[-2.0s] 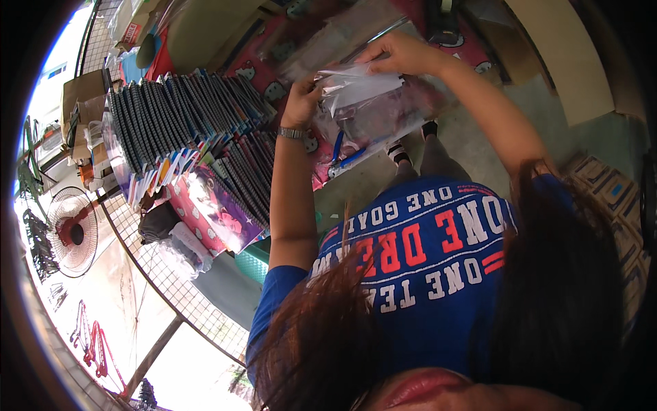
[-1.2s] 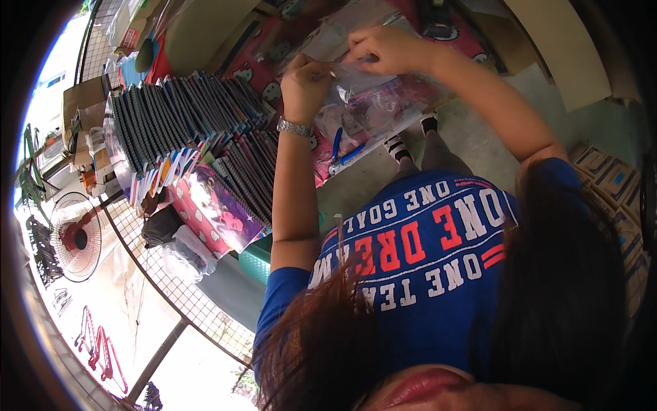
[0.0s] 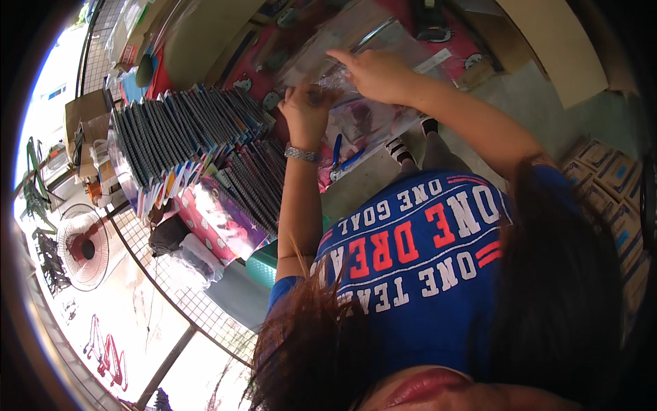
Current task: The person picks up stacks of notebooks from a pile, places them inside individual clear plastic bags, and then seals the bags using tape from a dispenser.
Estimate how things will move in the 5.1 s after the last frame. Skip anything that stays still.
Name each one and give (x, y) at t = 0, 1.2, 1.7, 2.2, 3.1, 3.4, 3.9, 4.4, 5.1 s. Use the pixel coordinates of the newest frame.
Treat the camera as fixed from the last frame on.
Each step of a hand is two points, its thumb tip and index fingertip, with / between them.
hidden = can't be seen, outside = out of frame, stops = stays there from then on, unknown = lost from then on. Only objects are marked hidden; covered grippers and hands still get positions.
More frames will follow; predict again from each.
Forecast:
plastic-wrapped bundle of notebooks: (347, 90) (356, 87) (356, 82) (364, 81) hidden (580, 19) hidden hidden hidden
stack of spiral notebooks with purple and blue covers: (238, 214) (238, 214) (238, 214) (238, 214) (238, 214) (238, 214) (238, 214) (236, 210) (274, 227)
left hand: (337, 97)/(326, 86) (327, 78)/(315, 68) (327, 77)/(317, 68) (328, 82)/(316, 65) (329, 43)/(313, 13) (240, 115)/(222, 96) (220, 224)/(225, 223) (222, 216)/(235, 223) (270, 253)/(276, 238)
right hand: (349, 79)/(332, 54) (364, 71)/(378, 62) (326, 62)/(342, 60) (381, 74)/(381, 69) unknown

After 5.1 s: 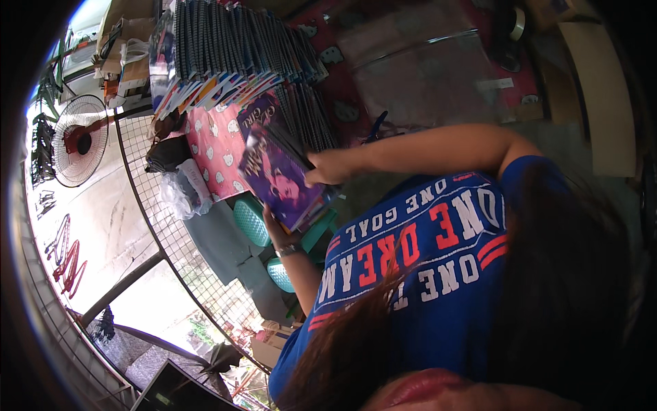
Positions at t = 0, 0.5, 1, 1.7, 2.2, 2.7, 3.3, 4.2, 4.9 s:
stack of spiral notebooks with purple and blue covers: (283, 180) (324, 121) (396, 60) (404, 82) (388, 88) (392, 47) stops
clear plastic bag: (421, 62) (421, 62) (421, 62) (421, 62) (421, 62) (421, 62) (421, 62) (401, 81) (400, 58)
left hand: (266, 204)/(276, 192) (268, 158)/(276, 128) (385, 81)/(353, 47) (391, 107)/(380, 80) (390, 111)/(390, 96) (359, 33)/(355, 27) (358, 72)/(355, 72) (374, 108)/(362, 88) (425, 96)/(413, 67)
right hand: (314, 188)/(305, 153) (363, 116)/(338, 95) (421, 86)/(424, 54) (421, 102)/(428, 62) (400, 107)/(404, 55) (418, 35)/(429, 54) (403, 92)/(410, 82) (390, 99)/(381, 92) (406, 4)/(406, 0)

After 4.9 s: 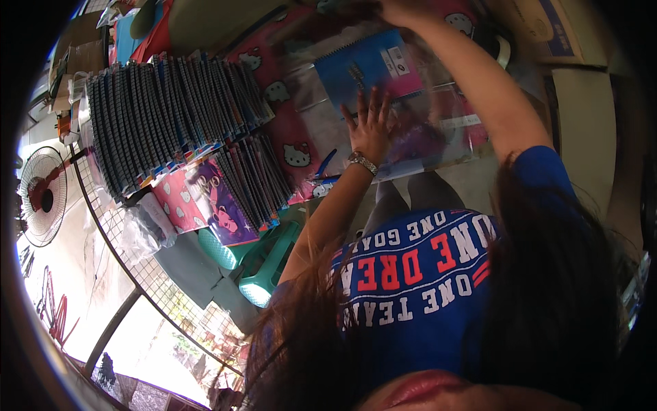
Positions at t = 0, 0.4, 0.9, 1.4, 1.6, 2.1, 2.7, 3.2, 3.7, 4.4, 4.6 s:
stack of spiral notebooks with purple and blue covers: (368, 72) (368, 72) (368, 72) (368, 72) (368, 72) (368, 72) (368, 72) (368, 72) (368, 72) (371, 89) (391, 107)
clear plastic bag: (375, 82) (369, 76) (375, 76) (374, 73) (383, 74) (383, 64) (393, 66) (389, 66) (372, 64) (383, 100) (403, 118)
left hand: (400, 124)/(389, 93) (398, 120)/(388, 93) (388, 115)/(386, 92) (340, 46)/(340, 20) (304, 70)/(304, 49) (358, 70)/(355, 60) (366, 78)/(360, 74) (383, 106)/(361, 65) (387, 109)/(369, 72) (321, 19)/(329, 53) (304, 47)/(334, 88)
right hand: (384, 13)/(384, 7) (363, 9)/(364, 8) (363, 11)/(356, 3) (387, 64)/(382, 59) (391, 63)/(387, 56) (377, 112)/(383, 92) (481, 78)/(486, 78) (435, 95)/(435, 97) (381, 81)/(383, 68) (435, 93)/(412, 95) (456, 91)/(428, 102)

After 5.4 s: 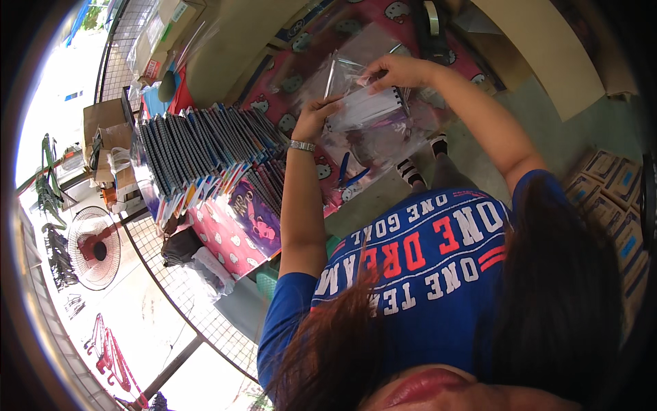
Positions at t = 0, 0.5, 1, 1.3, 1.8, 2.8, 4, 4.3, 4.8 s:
stack of spiral notebooks with purple and blue covers: (364, 106) (360, 118) (368, 105) (363, 107) (365, 108) (366, 118) (369, 123) stops
clear plastic bag: (362, 99) (360, 114) (366, 103) (361, 104) (363, 105) (363, 115) (366, 119) stops
left hand: (342, 106)/(345, 100) (356, 138)/(347, 115) (348, 117)/(335, 103) (340, 106)/(334, 100) (340, 104)/(337, 98) (355, 142)/(333, 115) (338, 131)/(332, 118) (348, 121)/(346, 110) (325, 133)/(326, 113)
right hand: (371, 94)/(362, 86) (384, 120)/(376, 105) (412, 32)/(417, 37) (440, 53)/(440, 56) (348, 81)/(363, 81) (391, 131)/(373, 83) (391, 117)/(368, 97) (378, 115)/(369, 107) (381, 114)/(374, 101)

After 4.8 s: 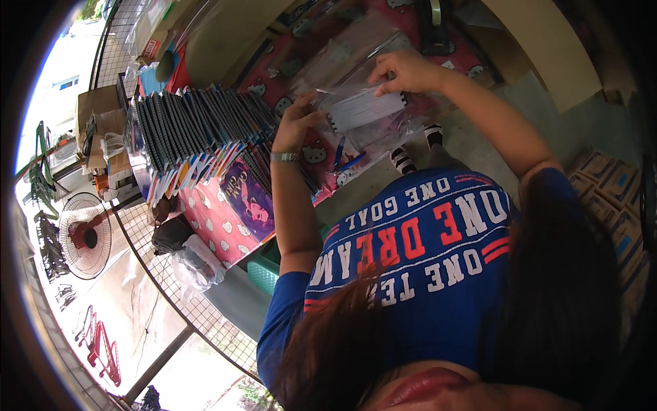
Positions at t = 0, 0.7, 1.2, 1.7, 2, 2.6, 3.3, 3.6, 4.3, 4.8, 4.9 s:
stack of spiral notebooks with purple and blue covers: (368, 109) (365, 108) (366, 109) (371, 119) (367, 119) (371, 99) (368, 102) (372, 100) hidden (579, 37) (587, 38)
clear plastic bag: (364, 105) (362, 103) (363, 105) (369, 117) (366, 118) (371, 98) (366, 102) (372, 100) hidden (579, 37) (587, 38)
left hand: (324, 113)/(326, 93) (304, 113)/(304, 99) (339, 112)/(330, 100) (352, 136)/(346, 109) (353, 129)/(353, 114) (355, 112)/(346, 104) (344, 102)/(341, 98) (346, 97)/(332, 87) (277, 16)/outside (242, 132)/(246, 118) (223, 168)/(217, 158)
right hand: (381, 95)/(375, 83) (376, 96)/(369, 85) (379, 99)/(372, 87) (400, 116)/(385, 103) (386, 121)/(386, 114) (443, 34)/(445, 37) (351, 87)/(360, 67) (374, 90)/(379, 84) unknown

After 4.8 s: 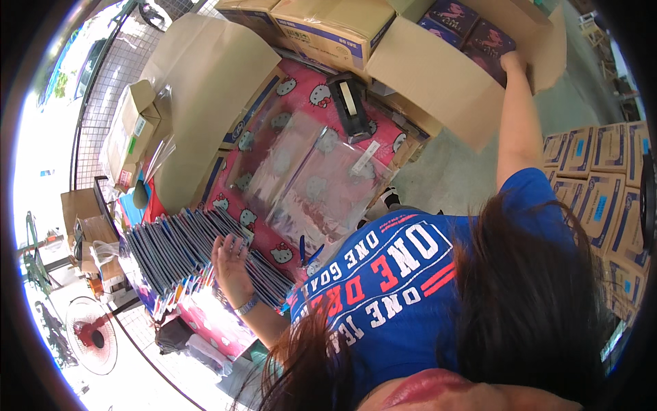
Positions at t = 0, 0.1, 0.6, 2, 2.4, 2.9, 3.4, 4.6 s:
stack of spiral notebooks with purple and blue covers: (490, 49) (498, 47) (471, 69) hidden hidden hidden hidden hidden
stack of spiral notebooks with purple and blue covers: (221, 303) (221, 303) (221, 303) (314, 212) (308, 212) (300, 189) (296, 170) (291, 172)
clear plastic bag: (490, 49) (498, 47) (471, 69) hidden hidden hidden hidden hidden
clear plastic bag: (311, 177) (311, 177) (311, 177) (311, 177) (311, 177) (311, 177) (311, 177) (317, 203)
left hand: (216, 255)/(217, 241) (208, 283)/(202, 275) (224, 311)/(240, 314) (316, 224)/(303, 215) (322, 223)/(319, 214) (292, 210)/(285, 196) (268, 179)/(274, 179) (311, 253)/(303, 248)
right hand: (500, 45)/(510, 50) (506, 48)/(511, 48) (280, 239)/(272, 229) (335, 209)/(320, 181) (338, 210)/(313, 174) (302, 177)/(314, 151) (300, 151)/(322, 147) (299, 214)/(297, 211)

